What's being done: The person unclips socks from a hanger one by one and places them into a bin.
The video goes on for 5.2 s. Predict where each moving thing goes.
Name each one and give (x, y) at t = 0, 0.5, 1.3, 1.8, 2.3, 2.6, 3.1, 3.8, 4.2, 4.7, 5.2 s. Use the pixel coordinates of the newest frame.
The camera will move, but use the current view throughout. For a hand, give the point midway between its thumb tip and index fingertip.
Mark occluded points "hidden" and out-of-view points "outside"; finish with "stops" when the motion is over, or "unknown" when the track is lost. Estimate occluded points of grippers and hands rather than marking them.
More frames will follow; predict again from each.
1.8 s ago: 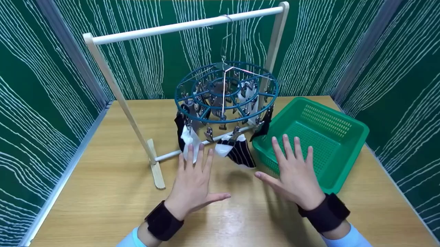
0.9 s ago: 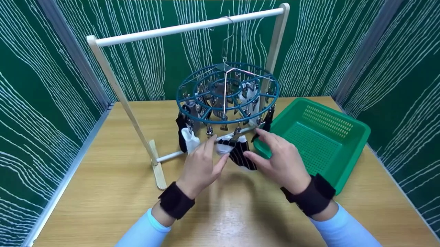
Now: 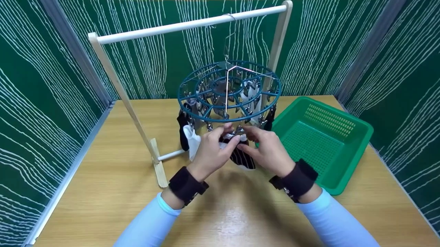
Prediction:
black and white striped sock: (240, 154) (239, 152) (240, 155) (240, 156) (241, 161) (247, 165) (276, 151) (305, 124) (301, 134) (298, 153) (297, 155)
right hand: (248, 135) (246, 144) (245, 153) (246, 155) (249, 164) (259, 169) (285, 155) (313, 125) (310, 135) (307, 151) (307, 151)

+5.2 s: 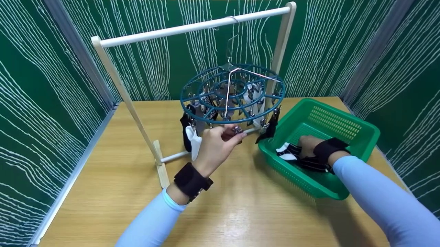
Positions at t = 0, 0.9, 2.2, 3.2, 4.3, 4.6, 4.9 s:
black and white striped sock: (301, 158) (312, 160) stops
left hand: (252, 130) (217, 129) (211, 117) (236, 121) (234, 121) (234, 133) (241, 135)
right hand: (311, 154) (301, 120) (275, 111) (269, 112) (257, 114) stops

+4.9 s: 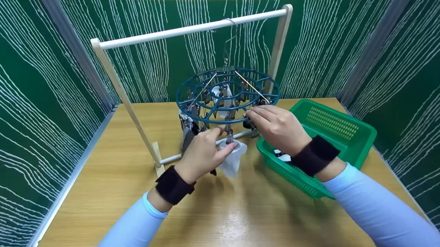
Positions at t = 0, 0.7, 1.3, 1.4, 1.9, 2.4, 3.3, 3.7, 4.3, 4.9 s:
white sock: (232, 158) (232, 158) (232, 158) (232, 158) (232, 158) (231, 158) (234, 162) (235, 164) (237, 175) (251, 165)
right hand: (259, 114) (259, 114) (264, 124) (265, 128) (253, 151) (243, 159) (242, 160) (243, 162) (245, 170) (260, 158)

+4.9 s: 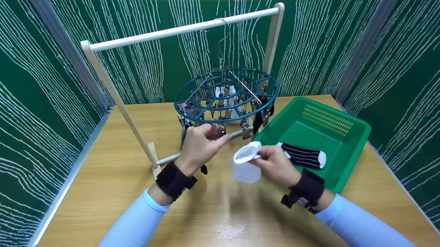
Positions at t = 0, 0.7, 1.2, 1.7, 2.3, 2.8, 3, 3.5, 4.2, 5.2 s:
white sock: (247, 163) (277, 139) (292, 125) (298, 134) (293, 149) (291, 149) (286, 151) stops
left hand: (235, 133) (236, 132) (235, 132) (234, 132) (234, 133) (234, 133) (234, 133) (234, 134) (233, 133) (194, 112)
right hand: (256, 156) (288, 126) (304, 113) (305, 123) (306, 142) (304, 145) (300, 137) (284, 106) (252, 116) (252, 115)

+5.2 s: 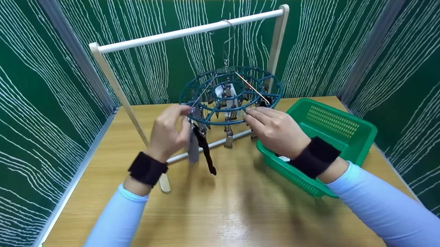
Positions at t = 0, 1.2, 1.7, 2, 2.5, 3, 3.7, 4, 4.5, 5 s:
black sock: (204, 148) (204, 148) (204, 148) (204, 148) (204, 148) (204, 148) (204, 148) (204, 148) (204, 148) (234, 155)
left hand: (198, 113) (212, 120) (217, 120) (221, 127) (240, 135) stops
right hand: (256, 117) (274, 107) (267, 112) (268, 110) (268, 110) (267, 110) (267, 114) (279, 119) (262, 146) (244, 152)

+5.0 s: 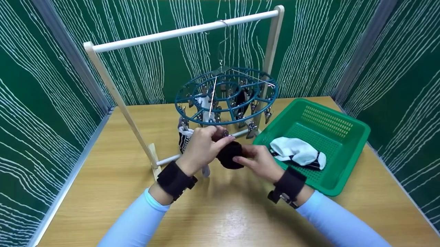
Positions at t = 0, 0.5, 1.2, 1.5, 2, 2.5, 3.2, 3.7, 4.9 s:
black sock: (230, 155) (231, 158) (234, 161) (237, 162) (247, 161) (270, 150) (296, 133) (300, 142) (305, 153)
right hand: (241, 152) (240, 154) (243, 159) (249, 162) (262, 162) (283, 150) (314, 133) (311, 135) (308, 123)

